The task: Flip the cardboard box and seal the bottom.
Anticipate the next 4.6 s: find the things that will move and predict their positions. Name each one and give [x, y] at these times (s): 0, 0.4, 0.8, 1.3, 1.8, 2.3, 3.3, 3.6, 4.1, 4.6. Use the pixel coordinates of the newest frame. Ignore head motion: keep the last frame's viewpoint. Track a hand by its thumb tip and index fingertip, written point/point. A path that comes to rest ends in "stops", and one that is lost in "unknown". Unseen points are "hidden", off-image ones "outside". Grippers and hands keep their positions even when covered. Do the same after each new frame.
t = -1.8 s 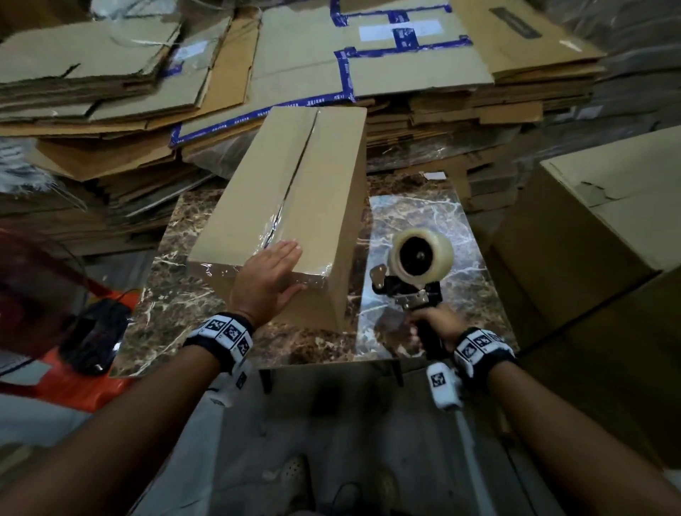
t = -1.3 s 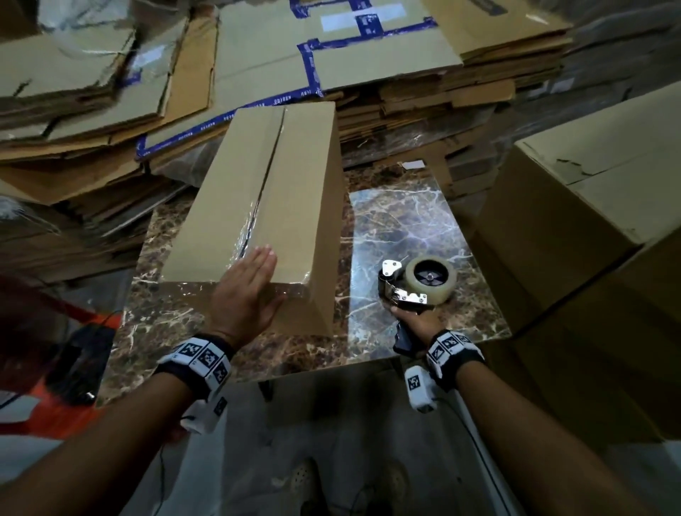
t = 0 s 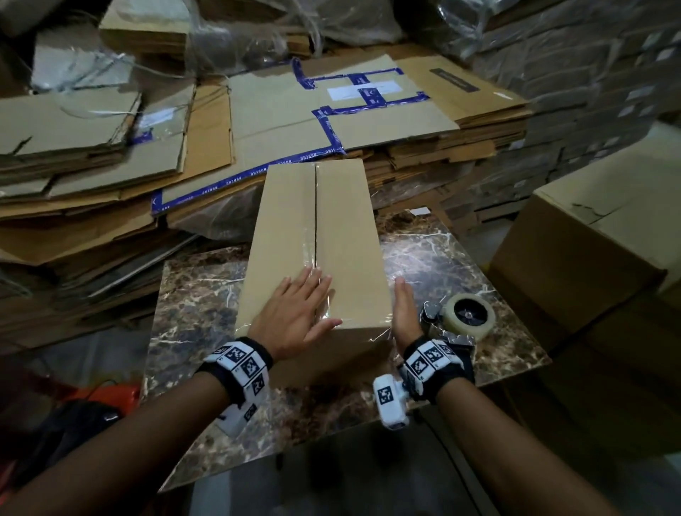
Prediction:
taped brown cardboard box: [315, 268] [313, 271] [314, 275] [312, 277] [312, 277] [311, 276] [309, 268] [307, 273] [304, 280] [311, 279]
left hand: [337, 314]/[328, 275] [331, 306]/[321, 274] [330, 305]/[317, 278] [330, 304]/[317, 286] [335, 316]/[325, 298] [341, 352]/[332, 284] [212, 309]/[202, 311] [276, 343]/[228, 336] [253, 303]/[234, 273] [273, 305]/[264, 272]
right hand: [397, 272]/[384, 279] [363, 310]/[362, 288] [381, 362]/[358, 290] [373, 338]/[356, 297] [374, 349]/[358, 295] [348, 337]/[345, 290] [314, 307]/[321, 284] [316, 306]/[333, 302] [326, 298]/[338, 282] [301, 334]/[317, 295]

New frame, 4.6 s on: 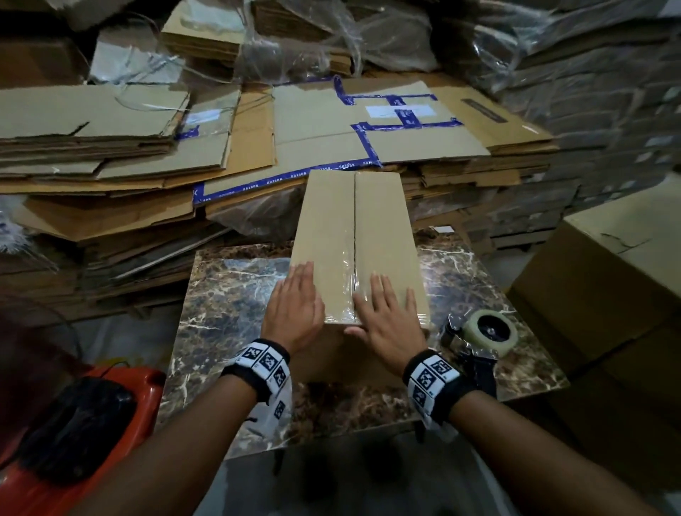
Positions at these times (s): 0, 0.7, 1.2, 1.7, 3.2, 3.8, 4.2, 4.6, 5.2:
taped brown cardboard box: [356, 275] [357, 280] [305, 316] [301, 296] [331, 325] [418, 289] [481, 254] [481, 246] [467, 244]
tape dispenser with clear tape roll: [481, 339] [481, 339] [481, 339] [481, 339] [481, 339] [481, 339] [484, 341] [483, 342] [518, 276]
left hand: [318, 295]/[311, 264] [309, 290]/[301, 287] [336, 340]/[347, 345] [247, 313]/[251, 281] [274, 303]/[253, 305] [412, 325]/[394, 294] [455, 318]/[430, 282] [453, 316]/[431, 279] [440, 310]/[418, 279]
right hand: [345, 324]/[358, 291] [412, 308]/[425, 295] [391, 285]/[426, 264] [371, 338]/[356, 309] [391, 322]/[426, 301] [453, 309]/[466, 309] [486, 362]/[493, 373] [465, 368]/[462, 373] [478, 323]/[480, 314]

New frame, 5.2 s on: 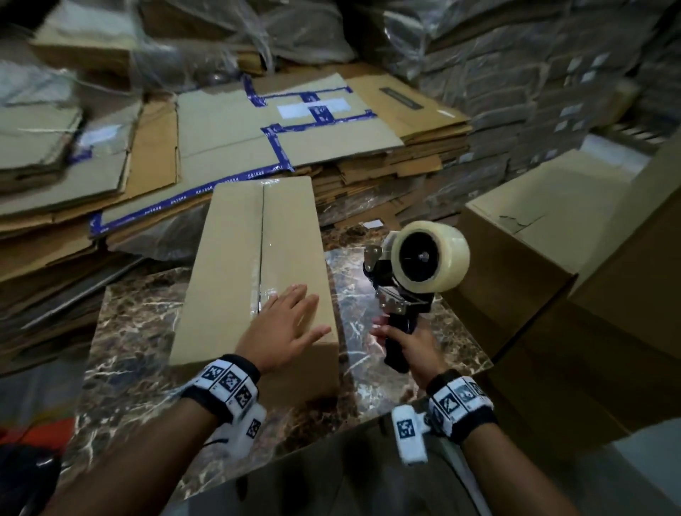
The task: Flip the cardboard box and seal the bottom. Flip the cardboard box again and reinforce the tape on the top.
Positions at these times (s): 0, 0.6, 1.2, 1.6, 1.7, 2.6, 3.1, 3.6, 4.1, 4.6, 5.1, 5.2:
tape dispenser with clear tape roll: [415, 275] [290, 259] [204, 288] [200, 306] [201, 307] [211, 318] [231, 327] [239, 317] [231, 313] [327, 327] [328, 315] [330, 318]
left hand: [328, 327]/[317, 293] [242, 287]/[259, 271] [189, 321]/[201, 306] [181, 348]/[193, 344] [179, 351]/[193, 348] [134, 363]/[136, 370] [162, 370]/[160, 378] [164, 365]/[155, 368] [179, 347]/[183, 369] [178, 349]/[189, 357] [277, 362]/[268, 324] [295, 366]/[284, 329]
right hand: [377, 330]/[379, 320] [296, 329]/[295, 316] [241, 355]/[243, 336] [237, 375]/[247, 348] [236, 380]/[247, 351] [251, 369]/[268, 356] [284, 353]/[277, 349] [281, 350]/[280, 345] [292, 347]/[288, 350] [370, 346]/[366, 347] [385, 343]/[385, 341] [384, 342]/[384, 341]

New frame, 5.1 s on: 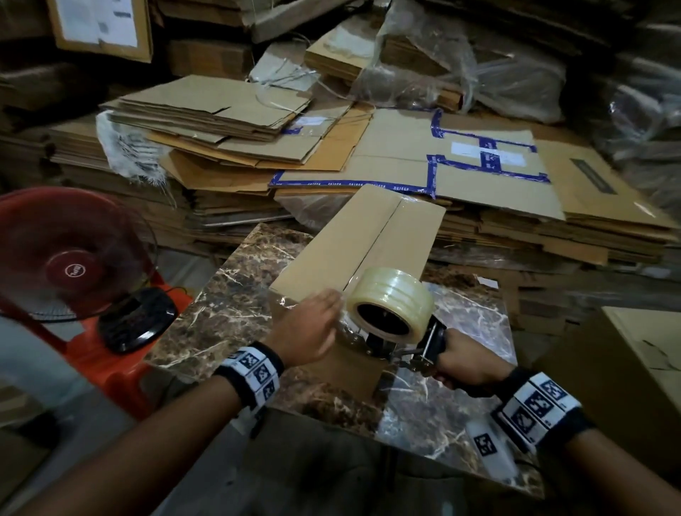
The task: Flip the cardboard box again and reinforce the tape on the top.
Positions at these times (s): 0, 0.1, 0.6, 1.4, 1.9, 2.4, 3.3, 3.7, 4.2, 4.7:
taped brown cardboard box: [356, 275] [355, 276] [382, 281] [419, 280] [429, 285] [448, 276] [331, 228] [293, 226] [216, 222] [217, 207]
tape dispenser with clear tape roll: [390, 317] [391, 320] [430, 348] [452, 372] [425, 388] [453, 374] [451, 368] stops
left hand: [333, 330]/[342, 298] [344, 343]/[352, 311] [354, 351]/[364, 308] [366, 350]/[379, 308] [365, 351]/[377, 309] [366, 352]/[376, 309] [351, 303]/[360, 281] [336, 320]/[344, 303] [328, 305]/[350, 276] [310, 310]/[326, 280]
right hand: [426, 371]/[427, 369] [425, 370]/[426, 368] [443, 385]/[446, 384] [466, 404]/[463, 403] [457, 444]/[458, 441] [426, 391]/[427, 399] [395, 295]/[400, 304] [395, 305]/[397, 318] [393, 298]/[382, 303] [341, 316]/[371, 297]

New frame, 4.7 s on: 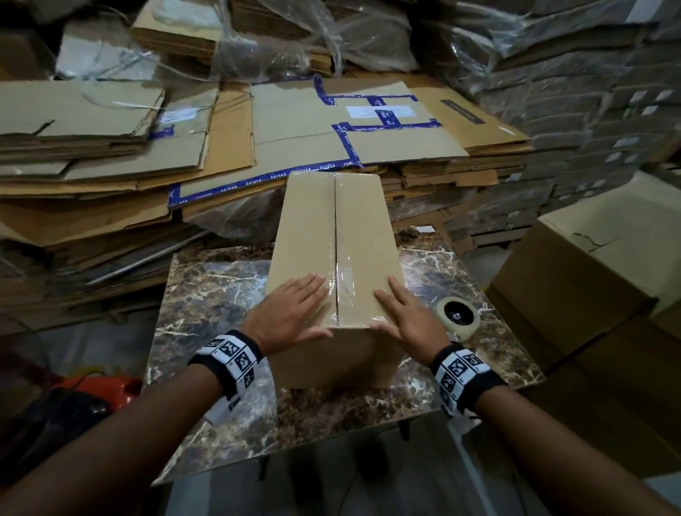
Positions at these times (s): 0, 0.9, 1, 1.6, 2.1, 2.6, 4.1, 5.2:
taped brown cardboard box: [335, 277] [337, 278] [336, 279] [339, 275] [335, 277] [333, 277] [338, 275] [400, 48]
left hand: [331, 331]/[323, 291] [331, 321]/[316, 286] [324, 305]/[310, 282] [259, 299]/[244, 301] [288, 305]/[249, 327] [281, 303]/[255, 286] [279, 244]/[282, 251] [397, 20]/outside
right hand: [373, 322]/[376, 289] [384, 345]/[373, 292] [380, 336]/[374, 293] [380, 330]/[376, 293] [389, 325]/[375, 292] [351, 317]/[347, 286] [400, 251]/[406, 246] outside

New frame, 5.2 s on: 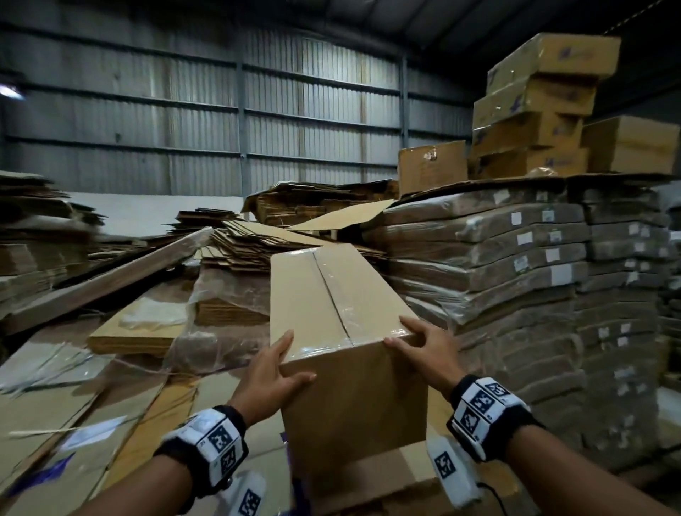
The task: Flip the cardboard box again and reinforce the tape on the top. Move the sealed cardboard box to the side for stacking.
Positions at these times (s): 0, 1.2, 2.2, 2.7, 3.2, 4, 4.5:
taped brown cardboard box: [346, 356] [361, 378] stops
left hand: [317, 376]/[290, 329] [332, 369]/[310, 340] unknown
right hand: [385, 339]/[400, 317] [386, 367]/[394, 335] unknown

